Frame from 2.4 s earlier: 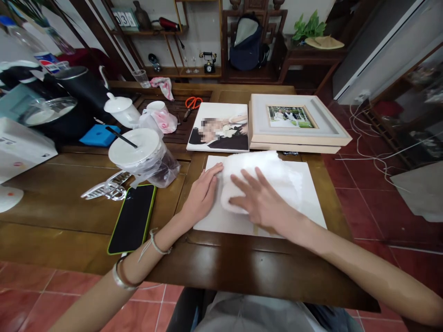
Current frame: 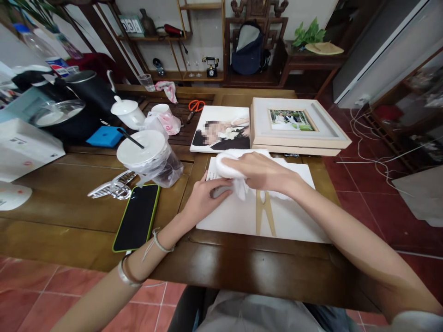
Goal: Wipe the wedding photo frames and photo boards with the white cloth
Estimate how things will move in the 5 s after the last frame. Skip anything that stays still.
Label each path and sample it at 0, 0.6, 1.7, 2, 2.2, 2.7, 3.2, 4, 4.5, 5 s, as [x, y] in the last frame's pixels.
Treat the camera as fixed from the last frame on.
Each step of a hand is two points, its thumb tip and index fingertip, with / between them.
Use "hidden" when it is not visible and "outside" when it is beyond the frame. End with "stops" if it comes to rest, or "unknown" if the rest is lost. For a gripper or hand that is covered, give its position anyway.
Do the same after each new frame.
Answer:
white cloth: [242, 168] [343, 179] [323, 215] [332, 242] [345, 182] [286, 177] [303, 235] [273, 172] [282, 226] [270, 175]
left hand: [230, 191]/[233, 186] [231, 191]/[233, 185] [225, 186]/[231, 174] stops
right hand: [250, 175]/[232, 175] [360, 189]/[351, 186] [342, 244]/[300, 238] [388, 259]/[362, 263] [354, 207]/[352, 220] [287, 198]/[277, 197] [323, 274]/[297, 266] [282, 201]/[264, 193] [320, 262]/[289, 248] [272, 195]/[254, 185]

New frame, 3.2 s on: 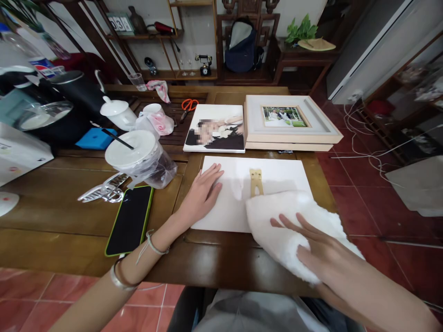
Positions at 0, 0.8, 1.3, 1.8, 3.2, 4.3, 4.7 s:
white cloth: [298, 231] [267, 169] [277, 222] [264, 172] [264, 170] [274, 164] [256, 174]
left hand: [220, 184]/[226, 173] [221, 184]/[226, 173] [221, 184]/[227, 173] [221, 184]/[226, 173] [219, 183]/[226, 172] [218, 183]/[226, 173] [216, 179]/[220, 163]
right hand: [317, 268]/[292, 262] [277, 198]/[259, 191] [314, 256]/[283, 244] [267, 192]/[249, 183] [262, 185]/[246, 186] [290, 190]/[276, 192] [241, 195]/[227, 192]

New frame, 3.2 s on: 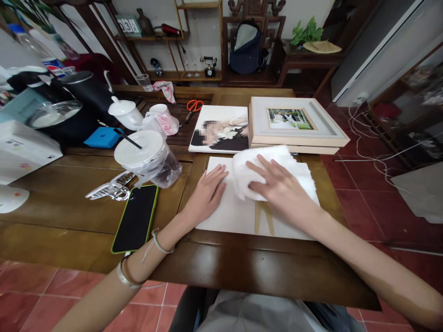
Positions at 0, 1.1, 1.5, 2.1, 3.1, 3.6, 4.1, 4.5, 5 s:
white cloth: [270, 172] [280, 167] [261, 175] [260, 248] [246, 167] [264, 169] [281, 171] [293, 173] [306, 246]
left hand: [224, 184]/[231, 173] [222, 184]/[231, 174] [221, 180]/[225, 164] [225, 182]/[229, 170] [236, 198]/[238, 185] [236, 198]/[236, 186] [229, 188]/[232, 177] [228, 187]/[231, 173] [227, 187]/[230, 173]
right hand: [267, 187]/[251, 188] [296, 193]/[282, 195] [245, 196]/[232, 193] [278, 276]/[261, 287] [257, 168]/[243, 167] unknown

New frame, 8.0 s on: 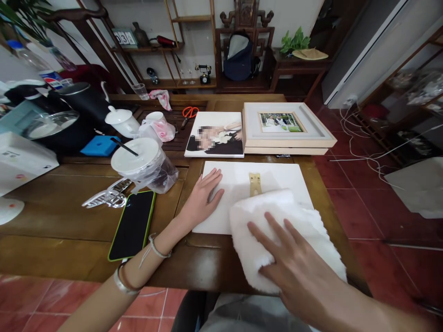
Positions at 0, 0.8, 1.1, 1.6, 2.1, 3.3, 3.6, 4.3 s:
white cloth: [280, 238] [263, 172] [268, 204] [258, 204] [247, 198] [230, 168] [265, 169] hidden
left hand: [223, 190]/[226, 176] [223, 190]/[226, 176] [223, 190]/[226, 175] [222, 189]/[226, 175] [216, 182]/[223, 170] [227, 196]/[229, 181] [227, 196]/[228, 175] [222, 190]/[222, 171]
right hand: [270, 277]/[260, 272] [249, 193]/[239, 185] [246, 233]/[240, 231] [262, 224]/[255, 223] [232, 233]/[218, 228] [238, 179]/[223, 178] [277, 181]/[259, 178] unknown

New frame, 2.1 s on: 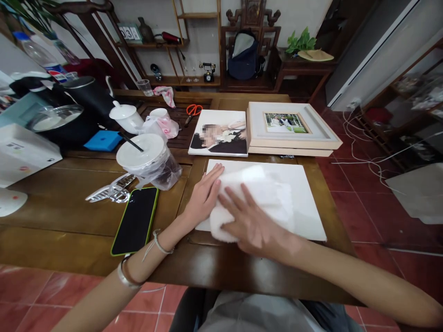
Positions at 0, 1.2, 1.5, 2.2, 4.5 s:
white cloth: [251, 198] [235, 167] [270, 169] hidden [308, 210]
left hand: [220, 180]/[227, 169] [230, 195]/[233, 180] [230, 195]/[232, 174] [225, 189]/[225, 170] [222, 186]/[225, 170]
right hand: [234, 232]/[221, 227] [242, 179]/[227, 177] [282, 181]/[263, 178] unknown

